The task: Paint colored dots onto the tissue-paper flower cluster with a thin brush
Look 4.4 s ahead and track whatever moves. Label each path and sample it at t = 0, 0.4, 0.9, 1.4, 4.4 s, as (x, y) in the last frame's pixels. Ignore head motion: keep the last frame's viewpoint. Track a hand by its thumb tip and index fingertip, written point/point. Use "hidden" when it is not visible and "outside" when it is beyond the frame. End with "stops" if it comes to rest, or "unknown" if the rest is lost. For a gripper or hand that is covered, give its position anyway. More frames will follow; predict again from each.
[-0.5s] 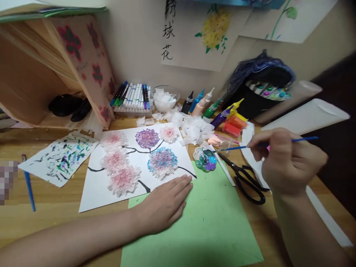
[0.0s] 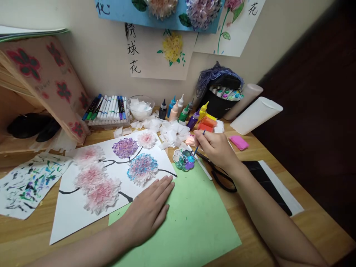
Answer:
thin blue paintbrush: (199, 144) (203, 145) (176, 170) (175, 170) (171, 177)
left hand: (167, 205)/(177, 184) (168, 206)/(175, 186) (171, 211)/(176, 191) (171, 210)/(177, 191) (177, 248)/(179, 217)
right hand: (195, 132)/(199, 148) (201, 133)/(202, 149) (179, 167)/(171, 175) (179, 166)/(171, 173) (177, 173)/(167, 178)

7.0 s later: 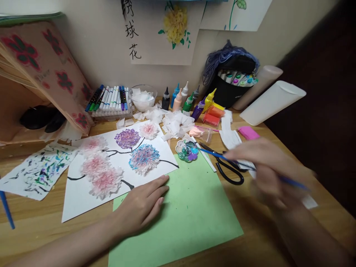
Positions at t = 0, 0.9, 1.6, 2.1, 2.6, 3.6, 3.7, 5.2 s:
thin blue paintbrush: (251, 168) (224, 148) (190, 144) (155, 167) (151, 168) (143, 192) (142, 192) hidden
left hand: (160, 199)/(169, 189) (160, 198)/(171, 188) (164, 200)/(172, 188) (167, 202)/(171, 188) (170, 203)/(173, 188) (169, 203)/(166, 202) (169, 203)/(166, 203) (166, 201)/(171, 189)
right hand: (255, 186)/(238, 180) (234, 141)/(217, 148) (197, 135)/(186, 147) (154, 161)/(153, 174) (150, 163)/(149, 175) (133, 198)/(142, 196) (133, 199)/(142, 196) unknown

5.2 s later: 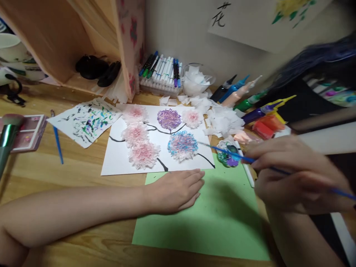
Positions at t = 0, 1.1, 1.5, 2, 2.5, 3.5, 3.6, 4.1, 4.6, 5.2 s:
thin blue paintbrush: hidden (313, 141) (229, 155) (220, 157) (226, 159) (278, 137) (273, 139) (255, 178) (218, 182) (283, 178)
left hand: (201, 194)/(203, 183) (199, 192)/(208, 182) (200, 194)/(206, 183) (201, 194)/(205, 182) (201, 194)/(205, 182) (197, 190)/(208, 181) (198, 191)/(209, 181) (201, 194)/(205, 185) (200, 194)/(200, 193) (199, 193)/(206, 185)

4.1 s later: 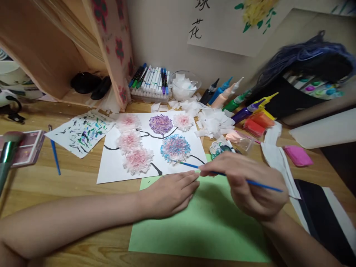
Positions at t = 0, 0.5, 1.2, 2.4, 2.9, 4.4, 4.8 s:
thin blue paintbrush: (228, 175) (201, 182) (253, 174) (269, 137) (224, 160) (204, 146) (273, 130)
left hand: (194, 195)/(199, 187) (193, 196)/(194, 195) (192, 195)/(199, 187) stops
right hand: (227, 175)/(202, 176) (196, 181)/(181, 179) (282, 154)/(231, 164) (266, 120)/(255, 142) (223, 155)/(208, 166) (214, 131)/(202, 145) (306, 104)/(264, 131)

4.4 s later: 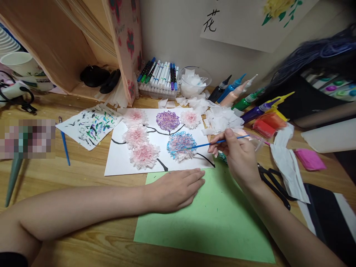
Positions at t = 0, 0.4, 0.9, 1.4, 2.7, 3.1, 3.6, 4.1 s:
thin blue paintbrush: (213, 143) (292, 129) (269, 138) (279, 136) (236, 143) (242, 143) (266, 138) (299, 134)
right hand: (225, 129)/(211, 143) (333, 102)/(280, 130) (268, 118)/(259, 143) (271, 118)/(267, 145) (245, 130)/(223, 145) (256, 129)/(230, 144) (264, 120)/(265, 146) (299, 113)/(271, 140)

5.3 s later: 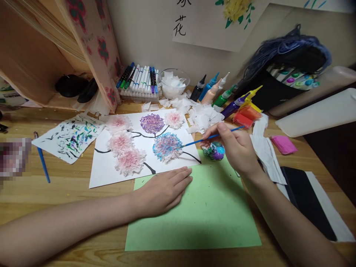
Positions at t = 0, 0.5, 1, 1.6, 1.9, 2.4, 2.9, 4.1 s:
thin blue paintbrush: (212, 137) (209, 144) (282, 121) (262, 125) (227, 149) (212, 153) (206, 156) (213, 157)
right hand: (215, 125)/(201, 140) (212, 131)/(199, 148) (284, 102)/(260, 127) (254, 111)/(247, 134) (224, 140)/(210, 154) (206, 149)/(197, 160) (204, 150)/(194, 162) (208, 152)/(195, 164)

